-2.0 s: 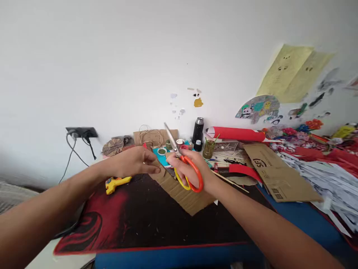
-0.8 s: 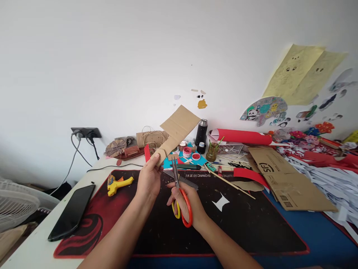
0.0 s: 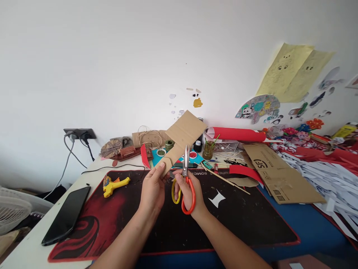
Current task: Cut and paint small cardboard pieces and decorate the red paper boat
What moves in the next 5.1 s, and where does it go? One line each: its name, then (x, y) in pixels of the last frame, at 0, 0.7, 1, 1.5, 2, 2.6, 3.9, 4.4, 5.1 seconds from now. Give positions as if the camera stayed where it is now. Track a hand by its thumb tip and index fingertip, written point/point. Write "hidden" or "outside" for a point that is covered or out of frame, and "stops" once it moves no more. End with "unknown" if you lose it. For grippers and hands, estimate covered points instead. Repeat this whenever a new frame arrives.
scissors with red and yellow handles: (185, 182) (189, 183) (189, 184) (184, 188) (174, 196) (174, 195) (176, 196) (176, 197) (178, 201)
notched cardboard sheet: (183, 134) (187, 138) (187, 139) (182, 138) (175, 128) (175, 132) (178, 135) (182, 137) (183, 140)
small pointed cardboard piece: (164, 166) (173, 173) (173, 173) (165, 168) (158, 161) (160, 165) (161, 168) (163, 168) (164, 171)
left hand: (165, 162)/(164, 162) (176, 172)/(176, 178) (176, 172)/(176, 179) (168, 165)/(167, 165) (160, 159)/(160, 157) (161, 163)/(161, 162) (163, 166)/(162, 165) (165, 165)/(163, 165) (166, 169)/(166, 169)
right hand: (177, 172)/(173, 176) (180, 172)/(180, 179) (181, 173)/(180, 180) (177, 178)/(173, 182) (162, 192)/(162, 193) (164, 188)/(163, 191) (164, 189)/(170, 199) (166, 189)/(170, 198) (166, 198)/(170, 201)

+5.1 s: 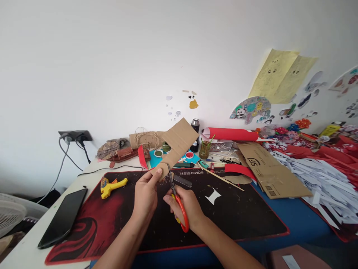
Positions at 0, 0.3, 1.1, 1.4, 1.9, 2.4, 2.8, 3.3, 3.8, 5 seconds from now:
notched cardboard sheet: (179, 140) (181, 141) (182, 145) (180, 144) (181, 147) (185, 148) (186, 149) (187, 152) (192, 155) (192, 162)
left hand: (163, 169)/(163, 169) (165, 169)/(165, 168) (164, 171)/(163, 173) (161, 172)/(161, 173) (163, 172)/(163, 173) (165, 171)/(164, 172) (167, 169)/(166, 172) (166, 172)/(165, 174) (166, 171)/(164, 174) (164, 174)/(161, 178)
right hand: (164, 196)/(168, 199) (168, 192)/(176, 203) (164, 199)/(167, 205) (160, 204)/(165, 202) (160, 198)/(167, 200) (165, 192)/(171, 200) (164, 190)/(170, 199) (163, 195)/(168, 202) (168, 194)/(175, 204) (166, 201)/(169, 205)

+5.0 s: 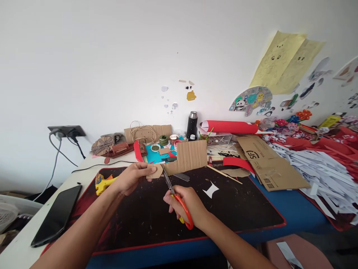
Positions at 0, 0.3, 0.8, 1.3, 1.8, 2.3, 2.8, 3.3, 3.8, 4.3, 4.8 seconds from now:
notched cardboard sheet: (189, 157) (188, 158) (187, 158) (186, 159) (186, 160) (190, 162) (188, 161) (188, 163) (185, 163) (184, 173) (184, 173)
small pointed cardboard piece: (156, 171) (156, 172) (155, 172) (154, 173) (154, 175) (157, 175) (157, 175) (155, 176) (154, 176) (152, 176) (133, 168)
left hand: (159, 170)/(156, 174) (159, 170)/(156, 175) (158, 170)/(156, 175) (158, 173)/(155, 176) (158, 173)/(153, 179) (161, 173)/(155, 179) (161, 173)/(156, 179) (159, 175)/(154, 181) (158, 173)/(153, 180) (155, 174)/(152, 179) (136, 167)/(133, 172)
right hand: (162, 197)/(166, 201) (163, 196)/(167, 200) (166, 195)/(167, 198) (166, 196)/(166, 198) (166, 197)/(166, 198) (168, 197)/(166, 198) (169, 198)/(165, 197) (165, 199)/(165, 202) (164, 197)/(173, 204) (165, 197)/(172, 205) (161, 205)/(171, 207)

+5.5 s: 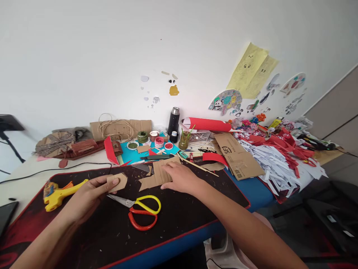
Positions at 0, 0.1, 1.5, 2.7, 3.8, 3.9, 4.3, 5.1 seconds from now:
notched cardboard sheet: (160, 173) (160, 173) (163, 172) (215, 168) stops
small pointed cardboard piece: (118, 182) (119, 182) (145, 178) (151, 165) (149, 164) (149, 164) (150, 165) (152, 163)
left hand: (120, 180)/(122, 180) (122, 180)/(124, 180) (152, 178)/(144, 182) (155, 163)/(152, 168) (151, 163)/(149, 161) (150, 162)/(147, 160) (154, 169)/(150, 157) (153, 167)/(147, 158)
right hand: (161, 188)/(161, 168) (161, 188)/(161, 170) (176, 163)/(177, 161) (184, 166)/(181, 169) (155, 157)/(154, 163) (154, 158)/(155, 163) (154, 159)/(155, 164) (157, 156)/(160, 161)

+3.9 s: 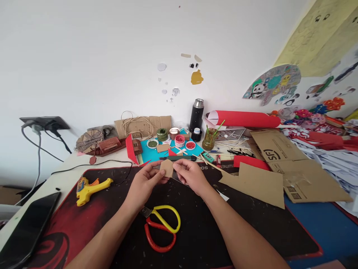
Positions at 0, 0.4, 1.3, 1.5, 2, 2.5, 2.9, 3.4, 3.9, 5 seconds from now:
small pointed cardboard piece: (167, 168) (168, 170) (170, 167) (171, 167) (178, 188) stops
small pointed cardboard piece: hidden hidden (162, 170) (157, 175) hidden hidden hidden (165, 190) stops
green paintbrush: (219, 128) (219, 128) (219, 128) (219, 128) (219, 128) (219, 128) (219, 128) (219, 128) (224, 123) (236, 123)
left hand: (167, 170)/(165, 163) (171, 178)/(168, 161) (170, 176)/(165, 161) (161, 181)/(158, 166) (149, 191)/(146, 186) (164, 193)/(171, 181) (171, 194)/(175, 183) (157, 177)/(159, 166) (145, 175)/(150, 170) (194, 146)/(190, 137)
right hand: (172, 163)/(173, 168) (172, 164)/(173, 169) (175, 163)/(179, 167) (177, 163)/(180, 167) (174, 181)/(181, 182) (180, 185)/(183, 186) (182, 183)/(184, 183) (222, 131)/(222, 138) (219, 121)/(220, 130) (238, 113)/(231, 125)

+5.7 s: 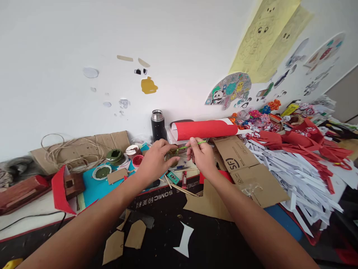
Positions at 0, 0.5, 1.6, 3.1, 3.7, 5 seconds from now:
green paintbrush: (193, 145) (200, 146) (194, 146) (187, 154) (189, 152) (185, 152)
green paintbrush: hidden (160, 137) (150, 137) hidden hidden hidden
left hand: (177, 156)/(177, 149) (160, 131)/(159, 136) (147, 130)/(147, 132) (172, 158)/(174, 147) (173, 160)/(171, 146) (171, 159)/(171, 147)
right hand: (191, 136)/(186, 147) (201, 137)/(194, 147) (193, 138)/(189, 147) (178, 145)/(173, 154) (185, 145)/(179, 153) (187, 139)/(181, 153)

